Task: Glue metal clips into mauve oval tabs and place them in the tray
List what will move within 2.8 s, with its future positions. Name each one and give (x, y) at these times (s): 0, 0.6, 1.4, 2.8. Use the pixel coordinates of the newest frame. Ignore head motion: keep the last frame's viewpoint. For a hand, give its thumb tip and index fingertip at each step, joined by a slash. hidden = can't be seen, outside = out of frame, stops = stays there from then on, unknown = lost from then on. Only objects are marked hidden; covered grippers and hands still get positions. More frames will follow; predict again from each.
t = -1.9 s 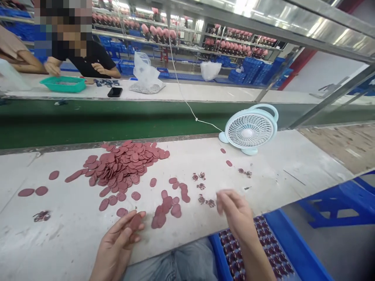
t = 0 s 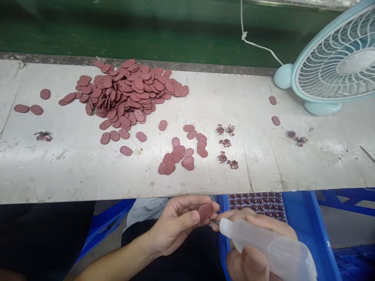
clear plastic glue bottle: (267, 246) (274, 247) (285, 164) (285, 164)
mauve oval tab: (206, 212) (206, 212) (196, 205) (205, 205)
small metal clip: (233, 164) (233, 164) (234, 163) (211, 205)
left hand: (203, 214)/(211, 201) (201, 213)/(210, 200) (190, 204)/(199, 193) (202, 211)/(200, 217)
right hand: (248, 247)/(246, 214) (270, 239)/(264, 214) (234, 169)/(230, 158) (211, 216)/(211, 208)

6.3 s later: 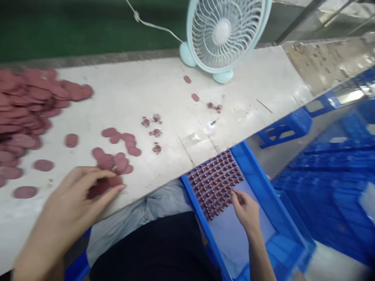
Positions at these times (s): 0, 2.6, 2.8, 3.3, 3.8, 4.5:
clear plastic glue bottle: (199, 137) hidden hidden (199, 133) (181, 186) (161, 205)
mauve oval tab: (104, 186) (65, 224) (91, 222) (126, 204) (130, 201) (132, 204)
small metal clip: hidden (157, 109) (167, 115) stops
left hand: (121, 186)/(118, 178) (50, 227)/(79, 207) (81, 222)/(101, 207) (120, 205)/(128, 194) (128, 209)/(131, 189) (132, 211)/(142, 197)
right hand: (232, 193)/(232, 192) (134, 106)/(135, 105) (154, 119)/(148, 109) (207, 125)/(196, 123) (178, 184)/(164, 186) (155, 206)/(141, 208)

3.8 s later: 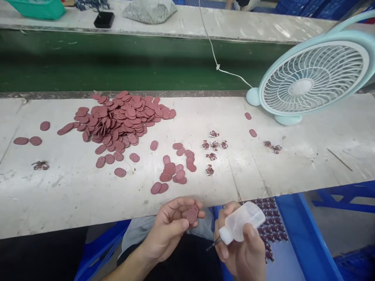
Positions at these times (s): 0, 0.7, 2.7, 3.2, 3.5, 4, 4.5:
clear plastic glue bottle: (241, 222) (218, 232) hidden (243, 246) (248, 250) (242, 172) (248, 168)
mauve oval tab: (192, 214) (195, 219) (196, 220) (196, 221) (196, 221) (191, 218) (179, 211)
left hand: (191, 221)/(193, 203) (196, 225)/(202, 215) (192, 223)/(196, 214) (192, 226)/(195, 216) (191, 225)/(195, 215) (186, 221)/(188, 212) (175, 213)/(177, 205)
right hand: (247, 221)/(226, 215) (221, 232)/(201, 226) unknown

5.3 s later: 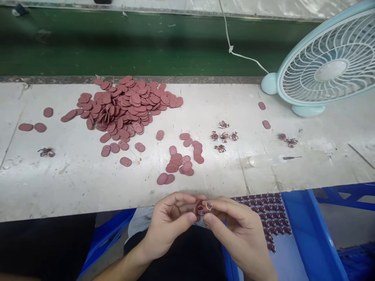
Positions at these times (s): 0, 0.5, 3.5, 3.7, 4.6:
mauve oval tab: (162, 179) (162, 179) (149, 184) (156, 189) (185, 205)
left hand: (195, 215)/(194, 203) (202, 217)/(203, 218) (153, 186)/(148, 177) (160, 194)/(155, 182) (182, 206)/(186, 196)
right hand: (204, 216)/(201, 205) (210, 216)/(204, 205) (272, 209)/(269, 202) (224, 166)/(226, 149) (295, 158)/(276, 154)

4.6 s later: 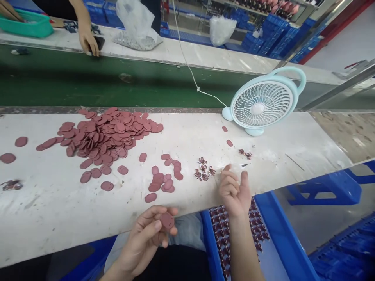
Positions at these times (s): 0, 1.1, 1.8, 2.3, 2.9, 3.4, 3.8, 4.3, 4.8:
clear plastic glue bottle: (233, 169) (246, 200) (210, 231) (205, 231) (198, 231) (194, 231) (228, 177) (230, 172) (230, 172)
mauve oval tab: (167, 221) (166, 214) (176, 223) (175, 223) (175, 222) (175, 222) (171, 221) (165, 217) (166, 218)
small metal clip: (212, 171) (212, 171) (212, 171) (212, 171) (212, 171) (212, 171) (212, 171) (212, 170) (212, 191)
left hand: (163, 219)/(166, 210) (164, 214)/(167, 205) (173, 228)/(180, 213) (171, 226)/(179, 212) (171, 225)/(179, 211) (172, 225)/(179, 211) (167, 223)/(174, 211) (161, 216)/(169, 206) (163, 221)/(169, 209)
right hand: (247, 168)/(234, 166) (259, 201)/(238, 191) (201, 233)/(197, 209) unknown

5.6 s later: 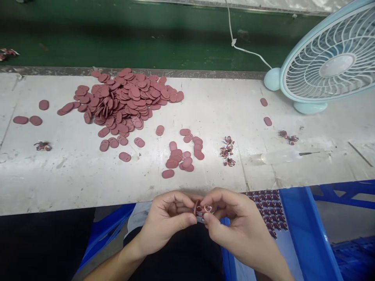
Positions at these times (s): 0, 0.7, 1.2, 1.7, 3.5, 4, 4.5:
mauve oval tab: (197, 208) (197, 206) (198, 206) (198, 207) (284, 239) (285, 238) hidden
small metal clip: (205, 210) (206, 206) (208, 206) (207, 210) (288, 239) (289, 238) hidden
right hand: (203, 216)/(201, 211) (201, 212)/(204, 208) (204, 208)/(202, 205) (205, 212)/(203, 208) (283, 236)/(286, 233) (286, 233)/(288, 231) (308, 210)/(272, 200)

